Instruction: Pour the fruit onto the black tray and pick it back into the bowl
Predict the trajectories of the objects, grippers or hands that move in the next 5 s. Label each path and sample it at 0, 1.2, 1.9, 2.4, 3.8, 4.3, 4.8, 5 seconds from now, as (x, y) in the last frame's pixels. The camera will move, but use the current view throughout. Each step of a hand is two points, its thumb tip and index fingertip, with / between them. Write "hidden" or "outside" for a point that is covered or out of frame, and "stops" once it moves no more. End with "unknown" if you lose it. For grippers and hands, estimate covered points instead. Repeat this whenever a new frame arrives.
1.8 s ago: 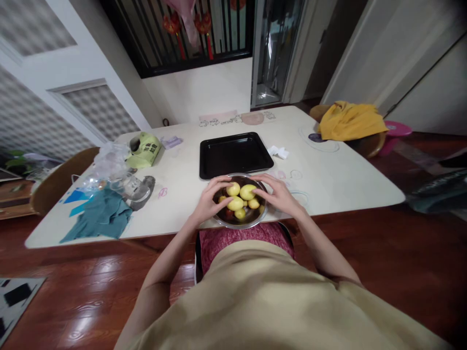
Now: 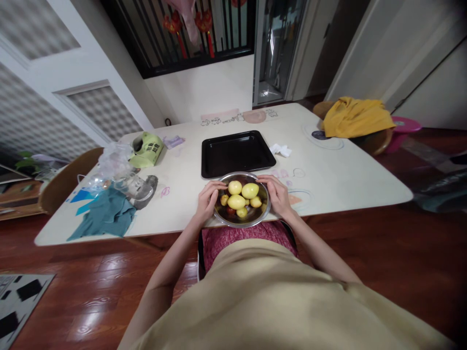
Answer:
steel bowl: (242, 200) (242, 200) (242, 200) (240, 200) (229, 146) (235, 140) (243, 134) (249, 130)
large pale yellow fruit: (250, 191) (250, 191) (250, 191) (250, 191) (229, 150) (226, 154) (223, 158) (222, 159)
large pale yellow fruit: (235, 188) (235, 188) (235, 188) (236, 187) hidden (212, 156) stops
left hand: (217, 191)/(227, 191) (218, 191)/(227, 191) (220, 191)/(228, 189) (247, 214)/(253, 182) (236, 158)/(226, 139) (235, 157)/(225, 144) (234, 160)/(227, 148) (234, 163)/(225, 150)
right hand: (269, 183)/(256, 184) (270, 182)/(256, 184) (270, 182)/(256, 184) (260, 186)/(258, 181) (236, 132)/(236, 132) (236, 127)/(239, 124) (244, 123)/(244, 118) (264, 120)/(263, 118)

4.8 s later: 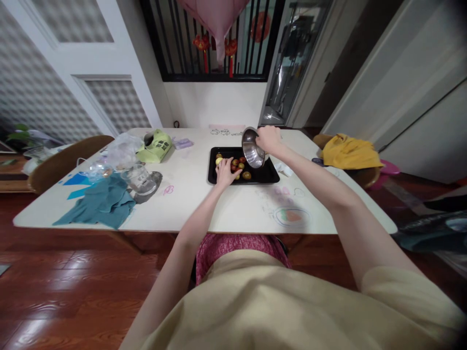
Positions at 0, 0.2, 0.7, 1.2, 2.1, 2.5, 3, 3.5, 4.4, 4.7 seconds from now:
steel bowl: (254, 148) (261, 146) (255, 204) stops
large pale yellow fruit: hidden hidden (225, 176) (225, 176) (225, 176) (224, 175) (224, 175) (232, 169) (221, 175) (221, 170)
left hand: (240, 170)/(235, 158) (239, 173)/(233, 160) (228, 179)/(225, 167) (230, 179)/(225, 174) (229, 180)/(225, 174) (227, 179)/(223, 173) (228, 179)/(223, 171) (238, 174)/(233, 167) (224, 179)/(222, 173) (229, 169)/(227, 169)
right hand: (256, 138)/(256, 134) (276, 139)/(274, 136) (268, 200)/(264, 198) (274, 186)/(276, 203) (277, 186)/(270, 200) (277, 187)/(273, 202) (278, 187)/(274, 202) (278, 186)/(271, 202) (240, 176)/(245, 178) (240, 178)/(247, 180)

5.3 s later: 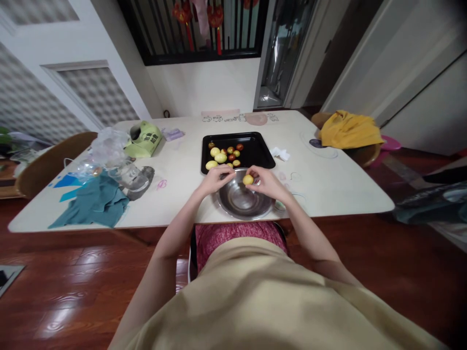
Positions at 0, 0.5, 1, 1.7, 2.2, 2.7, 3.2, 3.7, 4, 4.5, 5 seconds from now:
small yellowish jujube: (229, 166) (229, 166) (224, 167) (223, 166) (222, 167) (235, 174) (236, 186) stops
left hand: (237, 175)/(236, 179) (237, 176)/(236, 179) (225, 165)/(229, 165) (226, 171)/(228, 170) (224, 171)/(227, 171) (239, 180)/(239, 171) (239, 192)/(242, 187) (239, 192)/(242, 188) (233, 182)/(234, 185) stops
right hand: (246, 186)/(246, 179) (246, 195)/(240, 187) (260, 181)/(258, 184) (274, 181)/(261, 188) (275, 181)/(262, 190) (276, 181)/(261, 190) (275, 180)/(261, 189) (275, 180)/(262, 189) (275, 181)/(261, 189) (274, 181)/(261, 189) (249, 159)/(247, 160)

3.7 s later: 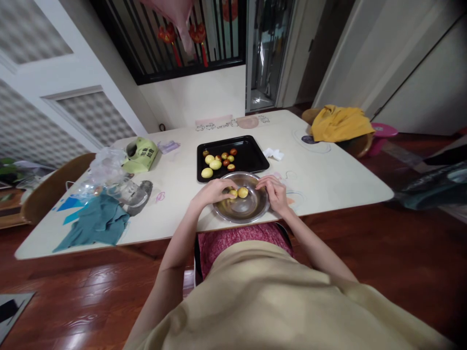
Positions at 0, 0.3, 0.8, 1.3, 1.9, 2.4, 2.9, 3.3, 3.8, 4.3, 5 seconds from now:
yellow and brown jujube: (231, 167) (231, 167) (231, 167) (231, 167) (236, 164) (248, 182) (251, 197) stops
mottled green-brown jujube: (231, 158) (231, 158) (231, 158) (231, 158) (231, 158) (231, 158) (231, 158) (231, 158) (231, 158) (240, 162) (235, 205)
left hand: (236, 197)/(238, 192) (228, 188)/(230, 190) (226, 188)/(229, 193) (227, 189)/(230, 193) (226, 189)/(230, 194) (227, 189)/(230, 194) (228, 193)/(231, 199) (229, 194)/(231, 199) (229, 193)/(231, 199) (229, 193)/(231, 199) (226, 192)/(226, 200)
right hand: (268, 182)/(257, 192) (268, 182)/(257, 192) (267, 182)/(257, 192) (243, 163)/(241, 164) (233, 169)/(235, 166) (248, 187)/(245, 181) (253, 202)/(247, 197) (246, 178)/(245, 176) (233, 162)/(225, 160) (240, 166)/(236, 162) (238, 209)/(231, 209)

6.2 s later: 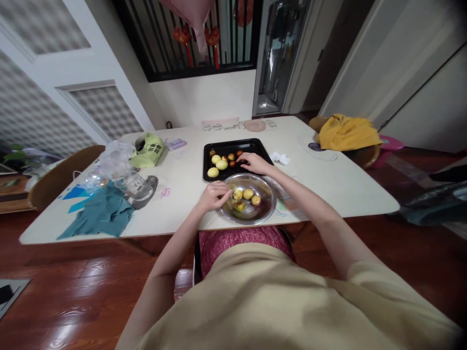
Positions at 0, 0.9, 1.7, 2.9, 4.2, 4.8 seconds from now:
red-brown jujube: (233, 163) (247, 160) (249, 205) (251, 209) stops
red and yellow jujube: (224, 158) (224, 158) (224, 158) (224, 158) (231, 157) (240, 192)
left hand: (232, 192)/(232, 200) (232, 192)/(231, 201) (232, 192)/(230, 201) (226, 167)/(228, 160) (231, 162)/(234, 156) (244, 199)/(244, 189)
right hand: (241, 166)/(235, 164) (247, 166)/(241, 159) (251, 209)/(244, 206) (265, 193)/(259, 193) stops

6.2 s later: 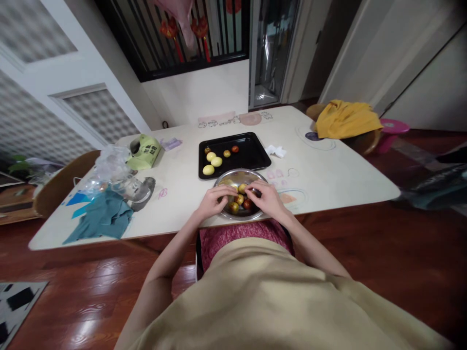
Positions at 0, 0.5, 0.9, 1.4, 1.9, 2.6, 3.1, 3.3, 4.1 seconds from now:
yellow and brown jujube: (227, 154) (226, 153) (229, 155) (231, 173) (229, 194) stops
left hand: (227, 195)/(238, 198) (226, 156)/(228, 148) (229, 158)/(231, 153) (236, 179)/(237, 170) (232, 201)/(234, 192) (226, 190)/(231, 192) (226, 196)/(237, 193) stops
right hand: (246, 190)/(244, 193) (264, 183)/(255, 192) (264, 184)/(256, 192) (264, 183)/(256, 193) (264, 183)/(256, 194) (265, 176)/(257, 186) (239, 152)/(234, 147) (236, 153)/(231, 151) (239, 159)/(236, 153)

